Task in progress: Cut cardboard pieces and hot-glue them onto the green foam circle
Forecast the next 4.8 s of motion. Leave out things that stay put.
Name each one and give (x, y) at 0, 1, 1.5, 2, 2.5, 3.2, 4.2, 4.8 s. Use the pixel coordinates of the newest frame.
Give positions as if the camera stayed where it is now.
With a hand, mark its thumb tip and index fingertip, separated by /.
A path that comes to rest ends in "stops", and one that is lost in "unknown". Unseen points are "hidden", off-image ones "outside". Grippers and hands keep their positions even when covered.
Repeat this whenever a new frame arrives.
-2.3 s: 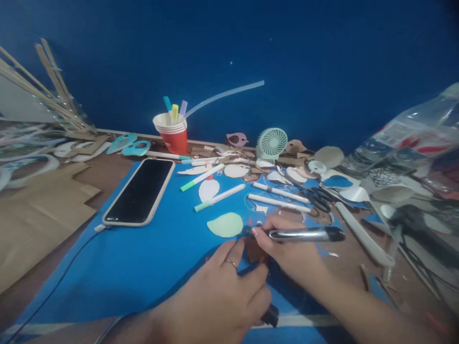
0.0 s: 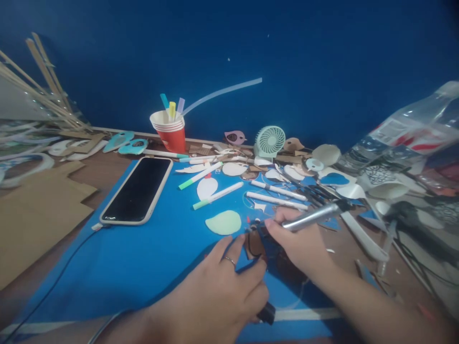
silver and black marker: (305, 220) (300, 227) (302, 225) (300, 225) (299, 228) (304, 234) (304, 233) (301, 236)
right hand: (269, 220)/(287, 236) (259, 224)/(274, 239) (264, 228)/(280, 240) (266, 235)/(283, 244) (266, 237)/(283, 247) (259, 238)/(276, 254) (266, 235)/(283, 250) (257, 237)/(270, 253)

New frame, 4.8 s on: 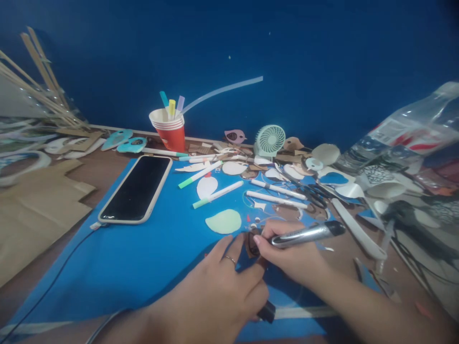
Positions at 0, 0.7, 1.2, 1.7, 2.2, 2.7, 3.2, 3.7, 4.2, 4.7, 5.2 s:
silver and black marker: (301, 235) (300, 232) (310, 231) (297, 227) (297, 227) (302, 223) (337, 224) (341, 273) (328, 326) (172, 197) (181, 217)
black marker cap: (267, 312) (267, 312) (266, 311) (267, 311) (266, 311) (266, 311) (269, 305) (247, 261) (249, 307) (222, 284) (197, 262)
left hand: (265, 316)/(262, 289) (265, 316)/(262, 289) (264, 312)/(261, 288) (265, 317)/(263, 288) (265, 318)/(263, 290) (265, 318)/(263, 290) (260, 307)/(259, 285) (240, 269)/(245, 266) (272, 320)/(260, 310) (181, 201)/(167, 199) (254, 200)/(248, 181)
right hand: (257, 236)/(270, 251) (254, 236)/(265, 250) (265, 229)/(284, 244) (256, 226)/(268, 240) (256, 230)/(272, 244) (261, 225)/(277, 240) (292, 212)/(289, 225) (290, 282)/(269, 261) (253, 279)/(221, 260) (314, 190)/(305, 190) (259, 264)/(253, 238)

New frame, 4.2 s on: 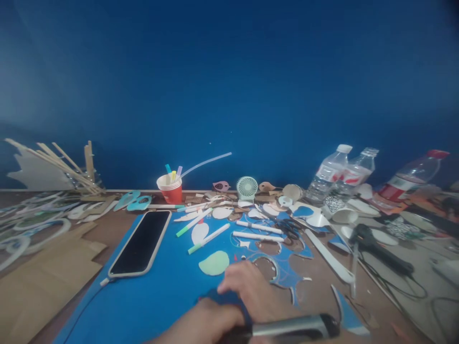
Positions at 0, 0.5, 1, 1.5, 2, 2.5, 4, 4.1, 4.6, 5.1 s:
silver and black marker: (283, 330) (177, 245) (183, 259) (194, 281) stops
black marker cap: (235, 334) (214, 314) (195, 297) (178, 281) stops
small brown cardboard piece: (242, 282) (241, 282) (238, 273) (243, 250) (245, 253) (243, 252) (247, 264) (247, 264) (247, 271) (250, 270)
left hand: (250, 338)/(247, 342) (182, 247)/(171, 247) (228, 238)/(226, 226) (248, 259)/(247, 243) (248, 260)/(246, 256) (246, 260)/(248, 262) (246, 268)/(248, 282) (246, 267)/(247, 284) (246, 265)/(248, 291) (241, 259)/(244, 279)
right hand: (233, 301)/(213, 295) (283, 226)/(278, 226) (244, 297)/(237, 272) (251, 269)/(248, 240) (256, 257)/(250, 255) (254, 259)/(251, 257) (254, 274)/(257, 286) (254, 276)/(259, 284) (255, 276)/(263, 281) (261, 267)/(267, 278)

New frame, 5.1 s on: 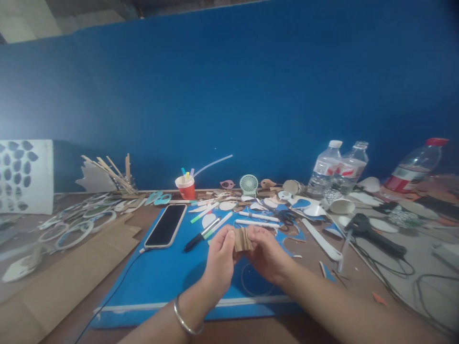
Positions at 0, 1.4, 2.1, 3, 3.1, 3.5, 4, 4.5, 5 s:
small brown cardboard piece: (242, 240) (243, 231) (244, 232) (241, 238) (241, 233) (240, 238) (239, 234) (243, 224) (240, 230)
left hand: (233, 228)/(236, 242) (245, 235)/(245, 226) (245, 238)/(243, 240) (240, 236)/(239, 248) (241, 237)/(238, 249) (239, 237)/(243, 243) (232, 228)/(236, 228) (208, 208)/(207, 218) (239, 230)/(236, 227)
right hand: (247, 233)/(251, 241) (244, 227)/(245, 232) (244, 229)/(248, 238) (243, 231)/(245, 240) (243, 234)/(248, 245) (244, 233)/(245, 250) (249, 226)/(245, 230) (249, 223)/(250, 228) (244, 231)/(244, 216)

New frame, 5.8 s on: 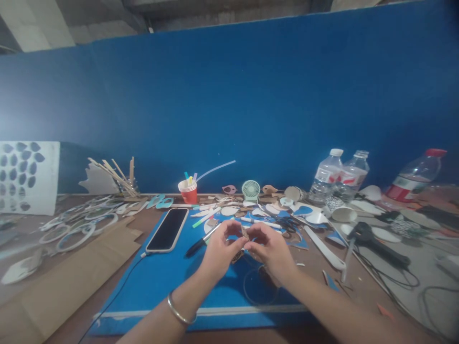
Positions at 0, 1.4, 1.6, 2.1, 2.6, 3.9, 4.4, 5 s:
small brown cardboard piece: (245, 236) (247, 234) (248, 239) (241, 241) (244, 247) (223, 228) (237, 243) (244, 235)
left hand: (245, 237)/(242, 225) (244, 245)/(245, 236) (246, 242)/(245, 249) (236, 233)/(239, 246) (244, 236)/(244, 254) (217, 220)/(219, 224) (234, 232)/(236, 245) (241, 236)/(242, 236)
right hand: (244, 242)/(246, 235) (251, 236)/(253, 242) (249, 241)/(248, 246) (251, 241)/(249, 245) (247, 239)/(251, 255) (275, 213)/(273, 226) (242, 238)/(242, 240) (250, 234)/(246, 236)

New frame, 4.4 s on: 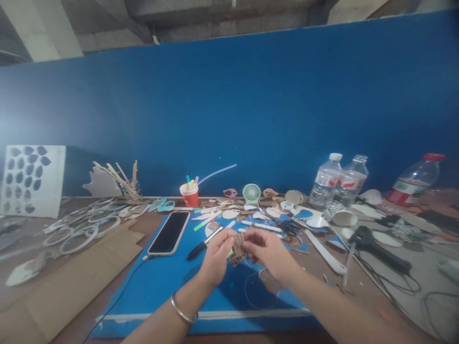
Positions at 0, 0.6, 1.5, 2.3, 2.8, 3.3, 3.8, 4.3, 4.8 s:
small brown cardboard piece: (238, 247) (245, 238) (247, 242) (249, 236) (249, 240) stops
left hand: (235, 235)/(237, 248) (242, 239)/(243, 239) (245, 244)/(247, 245) (244, 250)/(250, 248) (243, 253)/(251, 246) (244, 254)/(253, 247) (246, 254)/(253, 249) (247, 244)/(248, 244) (244, 243)/(246, 246)
right hand: (243, 241)/(243, 244) (251, 237)/(247, 240) (255, 245)/(248, 241) (253, 237)/(252, 240) (250, 238)/(252, 243) (253, 241)/(251, 244) (256, 242)/(256, 247) (254, 244)/(252, 250) (254, 239)/(256, 244)

